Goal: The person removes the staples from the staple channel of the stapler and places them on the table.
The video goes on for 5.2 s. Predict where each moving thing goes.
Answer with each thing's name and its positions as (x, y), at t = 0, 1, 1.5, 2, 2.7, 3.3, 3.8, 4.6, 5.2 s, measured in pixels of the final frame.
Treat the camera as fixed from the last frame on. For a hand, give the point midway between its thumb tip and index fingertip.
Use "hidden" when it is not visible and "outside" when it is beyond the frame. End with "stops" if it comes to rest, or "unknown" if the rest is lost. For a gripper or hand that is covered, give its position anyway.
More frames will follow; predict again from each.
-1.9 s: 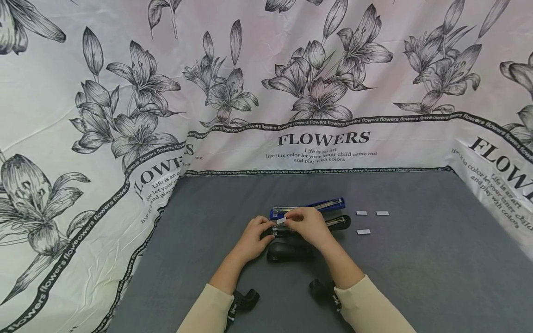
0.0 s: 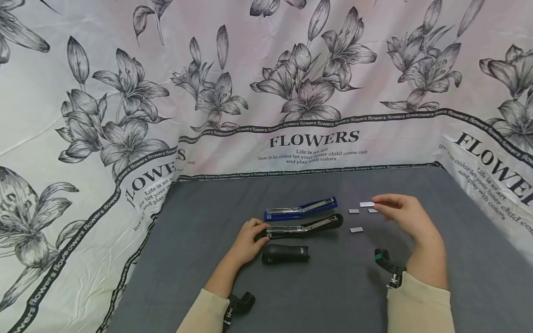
silver staple strip: (366, 204) (379, 228) stops
left hand: (275, 230) (274, 231) (274, 230) (265, 231) (277, 256) stops
right hand: (374, 202) (387, 226) (385, 222) (364, 208) (295, 228) (268, 254) (267, 253) (290, 242) (318, 239)

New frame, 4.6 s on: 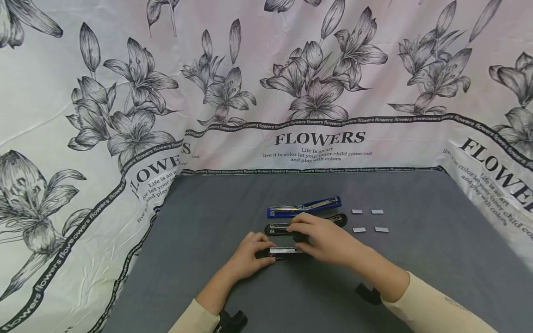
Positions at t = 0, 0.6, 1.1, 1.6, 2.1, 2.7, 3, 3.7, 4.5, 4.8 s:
black stapler: (287, 253) (296, 251) (303, 251) (303, 251) (302, 251) (297, 252) stops
right hand: (294, 239) (322, 238) (339, 243) (339, 244) (324, 237) (302, 238) (297, 247) (297, 254) (295, 245) (300, 243)

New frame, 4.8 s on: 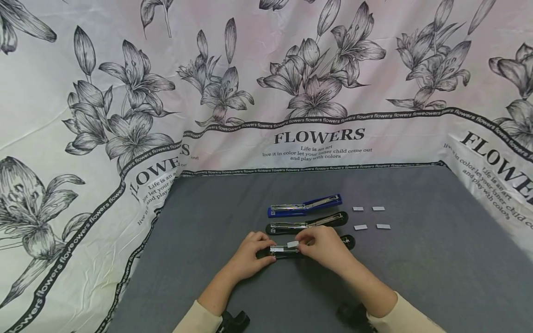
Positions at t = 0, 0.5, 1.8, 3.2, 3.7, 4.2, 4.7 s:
silver staple strip: (293, 244) (311, 231) (367, 235) (363, 248) stops
right hand: (301, 242) (319, 231) (375, 235) (366, 225) (331, 218) (300, 235) (288, 253)

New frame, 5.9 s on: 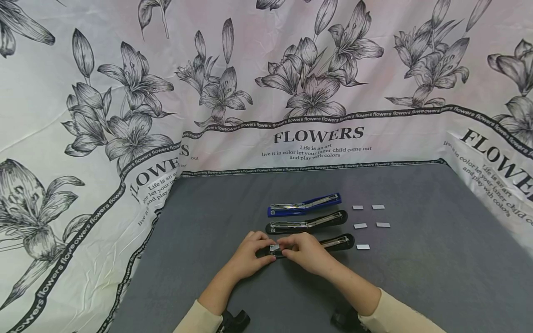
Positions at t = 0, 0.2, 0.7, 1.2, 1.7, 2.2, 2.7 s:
silver staple strip: (276, 247) (276, 246) (285, 238) (318, 221) (356, 218) (385, 231) (388, 243)
right hand: (283, 245) (283, 244) (295, 237) (326, 223) (365, 218) (393, 230) (397, 243)

